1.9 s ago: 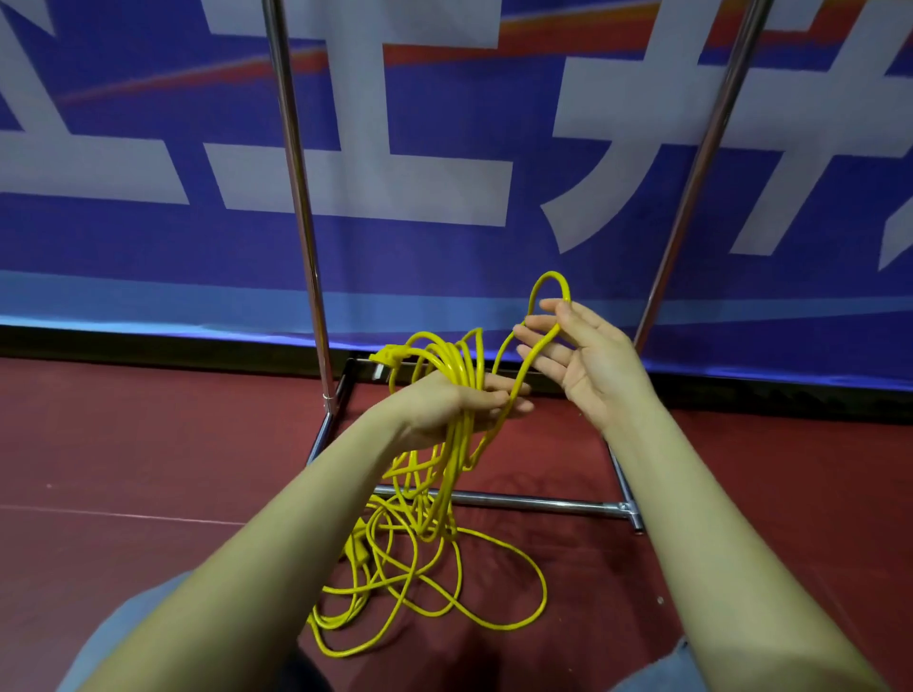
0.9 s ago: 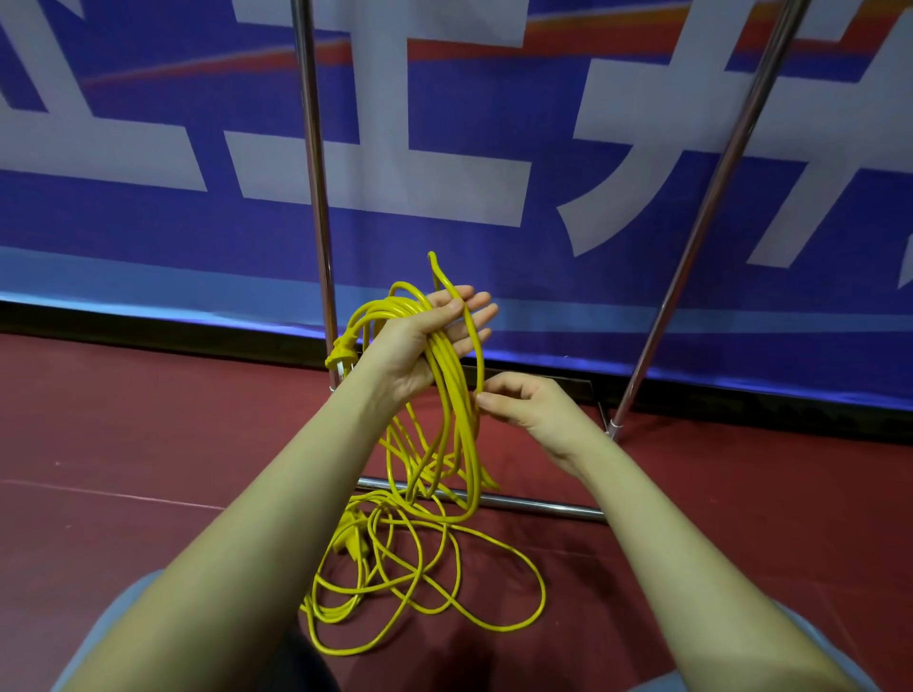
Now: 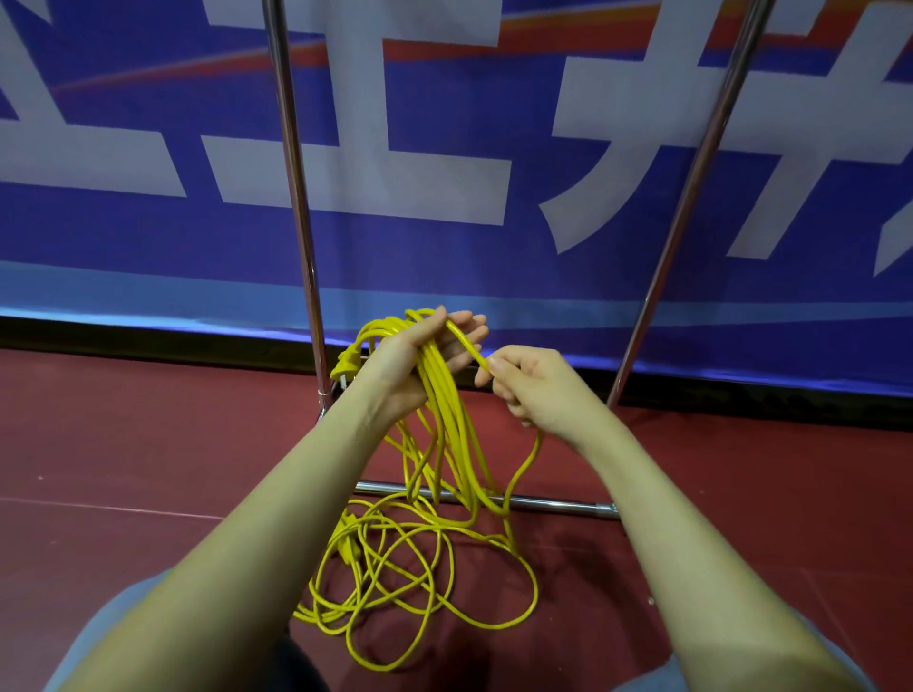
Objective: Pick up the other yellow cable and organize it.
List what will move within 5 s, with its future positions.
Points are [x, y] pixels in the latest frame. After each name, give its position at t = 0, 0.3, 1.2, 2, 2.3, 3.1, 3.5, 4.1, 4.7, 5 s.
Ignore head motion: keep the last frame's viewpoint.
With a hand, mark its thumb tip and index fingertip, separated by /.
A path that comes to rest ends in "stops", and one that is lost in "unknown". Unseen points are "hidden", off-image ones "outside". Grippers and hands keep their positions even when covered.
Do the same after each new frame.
yellow extension cable: [451, 442] [448, 432] [440, 431] [435, 454] [465, 457] [421, 451] [468, 464] [448, 432] [437, 457] [456, 450]
left hand: [446, 310]/[472, 321] [425, 291]/[437, 301] [421, 272]/[423, 300] [503, 389]/[512, 405] [524, 392]/[538, 398] [469, 368]/[487, 371] [529, 423]/[552, 420] [451, 312]/[461, 301] [496, 406]/[517, 403] [493, 357]/[506, 347]
right hand: [490, 355]/[479, 382] [486, 386]/[494, 388] [469, 405]/[477, 423] [578, 292]/[529, 314] [605, 283]/[546, 299] [552, 306]/[534, 304] [582, 293]/[581, 288] [486, 373]/[475, 373] [552, 308]/[545, 301] [536, 333]/[520, 342]

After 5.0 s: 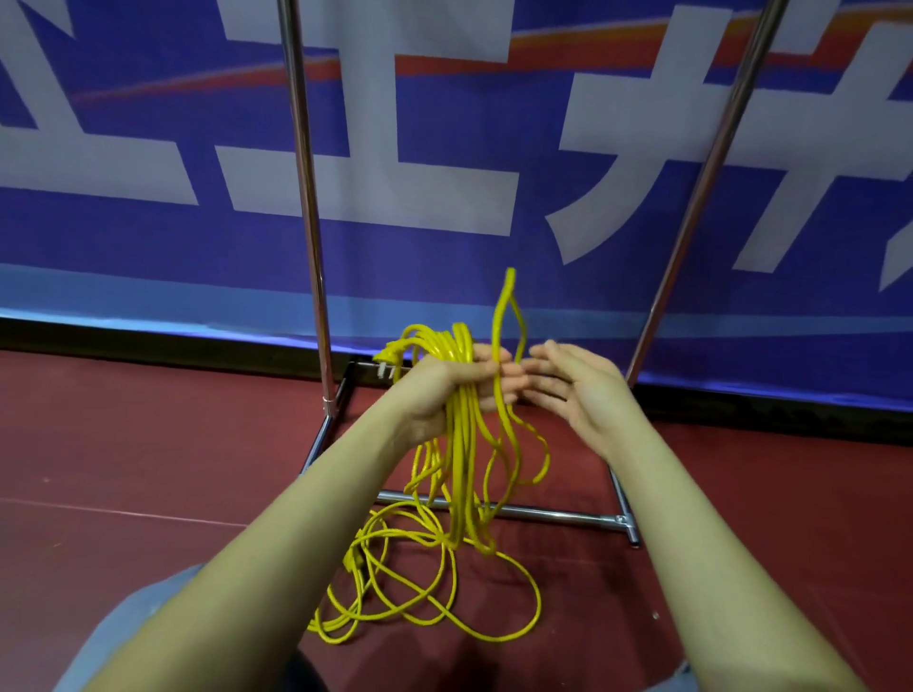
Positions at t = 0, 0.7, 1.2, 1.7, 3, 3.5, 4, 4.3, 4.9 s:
yellow extension cable: [462, 459] [418, 460] [453, 451] [447, 434] [427, 447] [450, 463] [441, 441] [425, 452] [477, 467]
left hand: [501, 367]/[513, 357] [433, 334]/[453, 343] [446, 327]/[455, 337] [437, 298]/[438, 282] [469, 341]/[469, 373] [511, 412]/[511, 420] [438, 319]/[446, 323] [466, 371]/[481, 374] [530, 416]/[543, 412]
right hand: [543, 344]/[528, 353] [522, 361]/[516, 371] [479, 383]/[479, 390] [464, 369]/[468, 395] [550, 328]/[541, 346] [581, 307]/[524, 322] [483, 396]/[470, 409] [543, 326]/[535, 327] [595, 331]/[577, 329]

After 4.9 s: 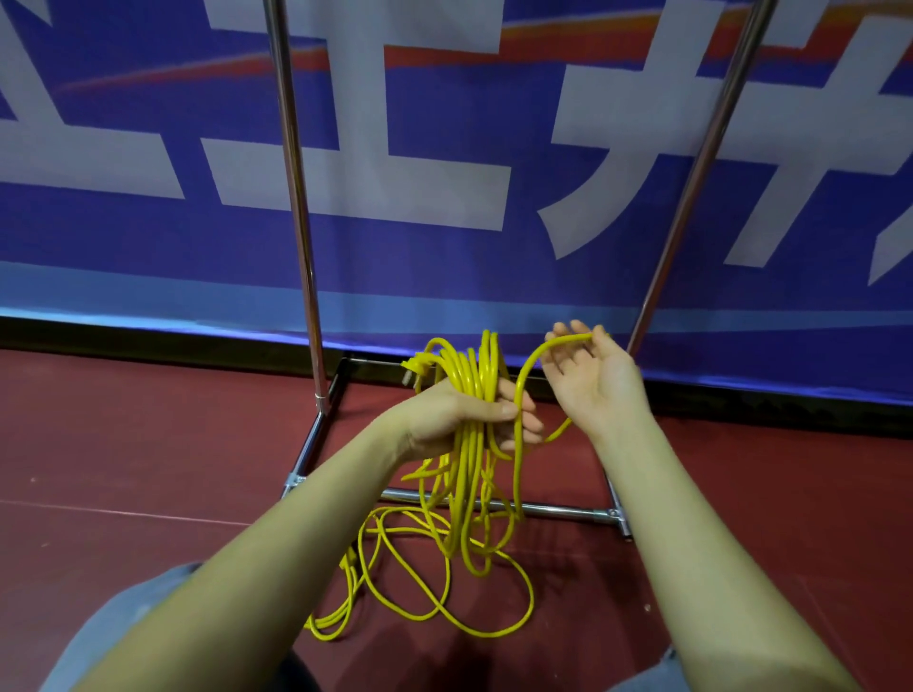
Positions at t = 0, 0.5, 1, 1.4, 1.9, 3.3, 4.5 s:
yellow extension cable: [468, 464] [440, 444] [450, 450] [427, 440] [420, 439] [428, 441] [407, 434]
left hand: [521, 412]/[534, 408] [437, 323]/[453, 317] [458, 341]/[473, 340] [438, 322]/[456, 321] [424, 314]/[445, 303] [425, 315]/[439, 308] [416, 311]/[435, 306]
right hand: [587, 326]/[568, 324] [489, 381]/[483, 396] [485, 367]/[482, 392] [465, 406]/[469, 396] [452, 399]/[460, 395] [460, 387]/[467, 396] [453, 408]/[455, 410]

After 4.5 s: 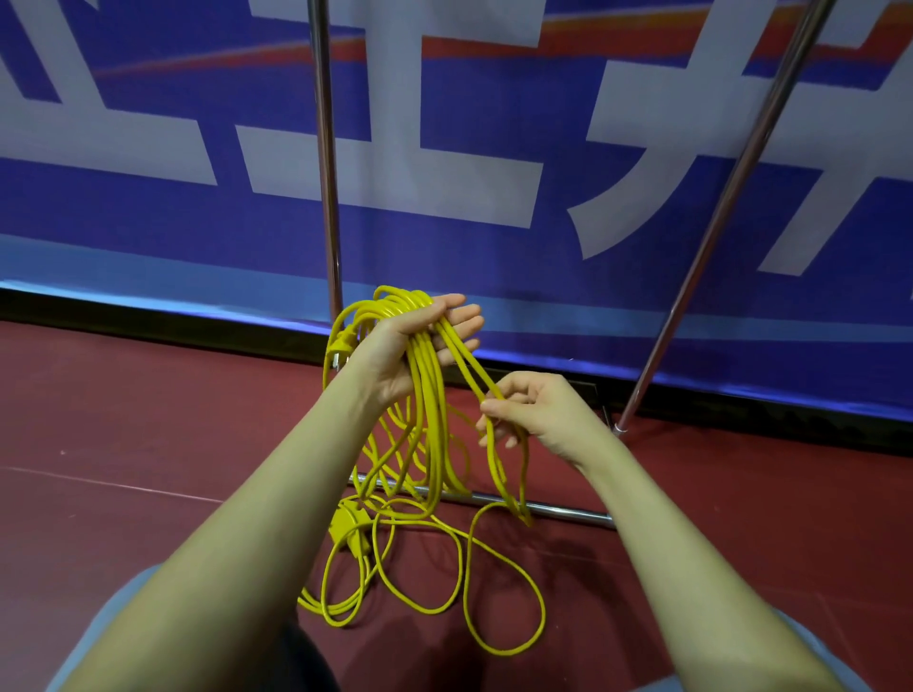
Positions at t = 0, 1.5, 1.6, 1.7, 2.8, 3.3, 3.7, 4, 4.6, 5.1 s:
yellow extension cable: [434, 428] [439, 438] [457, 446] [475, 455] [448, 448] [482, 457] [465, 423] [450, 426] [480, 436] [440, 430]
left hand: [448, 306]/[467, 302] [505, 374]/[507, 388] [517, 397]/[530, 407] [534, 419]/[544, 425] [497, 388]/[512, 387] [541, 423]/[550, 415] [472, 311]/[477, 300] [467, 331]/[482, 321] [507, 352]/[519, 348] [458, 321]/[481, 326]
right hand: [480, 405]/[482, 407] [597, 319]/[563, 329] [614, 316]/[567, 324] [622, 321]/[572, 327] [569, 317]/[554, 320] [606, 311]/[592, 302] [503, 387]/[491, 387] [526, 348]/[521, 347] [554, 339]/[546, 348] [562, 328]/[548, 326]

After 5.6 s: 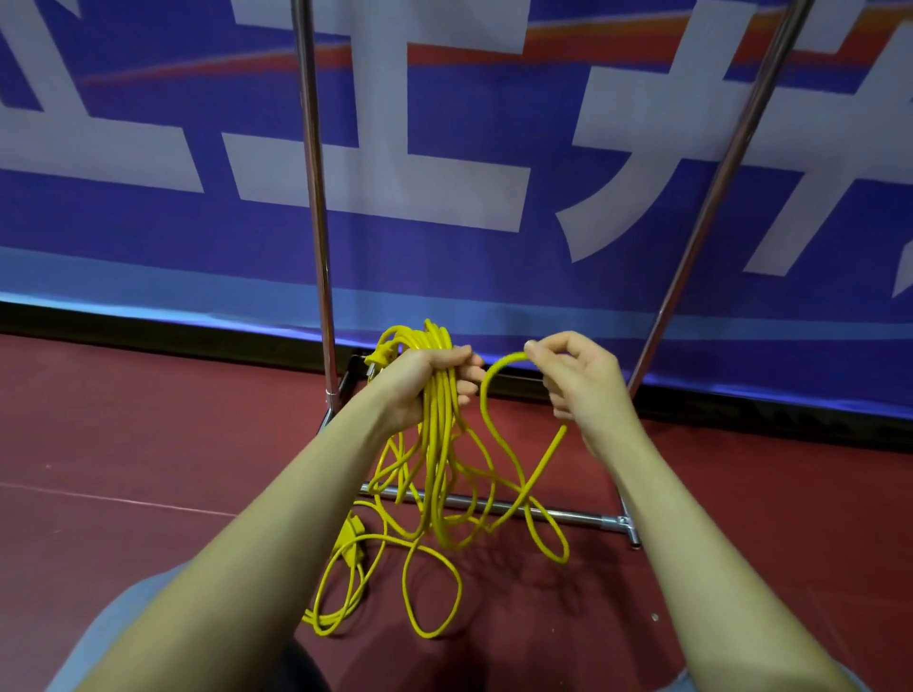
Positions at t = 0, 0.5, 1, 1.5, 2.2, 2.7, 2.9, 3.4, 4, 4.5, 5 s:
yellow extension cable: [437, 442] [441, 437] [432, 436] [433, 450] [443, 437] [471, 447] [454, 440] [467, 434] [465, 464] [472, 439] [450, 431]
left hand: [470, 351]/[483, 362] [450, 314]/[463, 325] [442, 311]/[453, 323] [498, 403]/[502, 417] [466, 331]/[481, 332] [476, 336]/[489, 333] [474, 335]/[485, 334] [463, 316]/[477, 306] [514, 410]/[538, 411] [493, 343]/[507, 336] [457, 317]/[473, 306]
right hand: [529, 344]/[537, 365] [470, 419]/[468, 405] [492, 402]/[508, 430] [534, 343]/[526, 351] [504, 376]/[497, 407] [493, 367]/[496, 416] [506, 367]/[514, 416] [504, 380]/[500, 425] [556, 322]/[546, 322] [521, 381]/[502, 382] [482, 393]/[476, 398]

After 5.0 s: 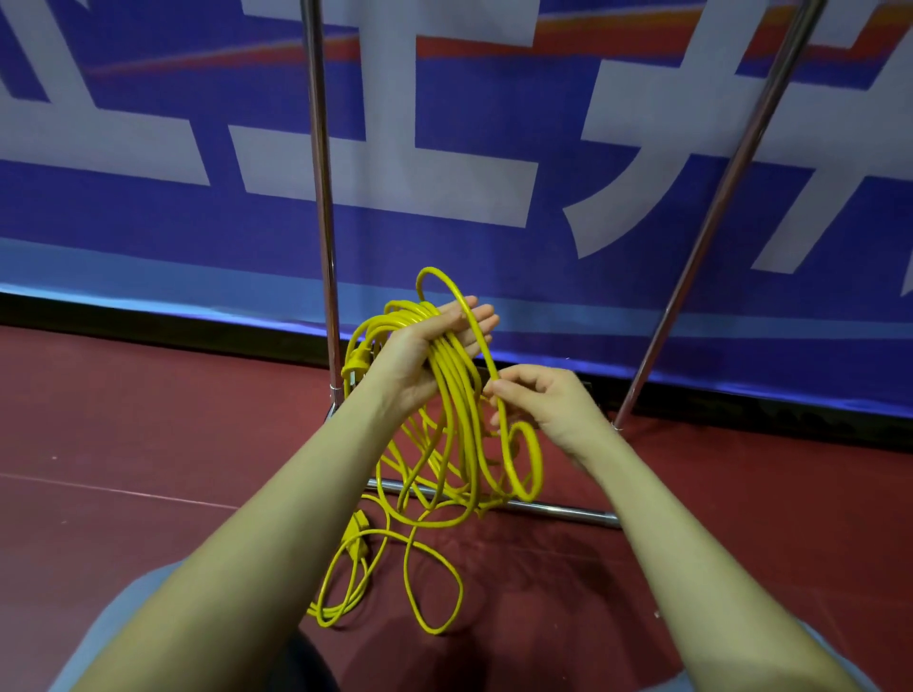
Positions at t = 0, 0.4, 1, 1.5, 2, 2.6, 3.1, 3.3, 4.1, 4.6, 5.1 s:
yellow extension cable: [458, 425] [467, 426] [465, 423] [454, 413] [456, 414] [443, 411] [452, 418] [457, 414] [452, 417] [440, 412] [411, 425]
left hand: [466, 311]/[482, 301] [477, 319]/[489, 310] [477, 319]/[492, 311] [456, 301]/[474, 289] [461, 306]/[472, 295] [419, 292]/[432, 283] [432, 290]/[448, 286] [444, 282]/[464, 282] [461, 301]/[475, 301] [441, 280]/[451, 293] [486, 346]/[459, 365]
right hand: [490, 388]/[485, 393] [505, 388]/[502, 406] [508, 384]/[494, 404] [508, 395]/[514, 410] [492, 370]/[478, 371] [514, 423]/[527, 442] [534, 411]/[526, 411] [518, 402]/[515, 410] [516, 382]/[516, 403] [521, 422]/[522, 442] [551, 381]/[551, 367]

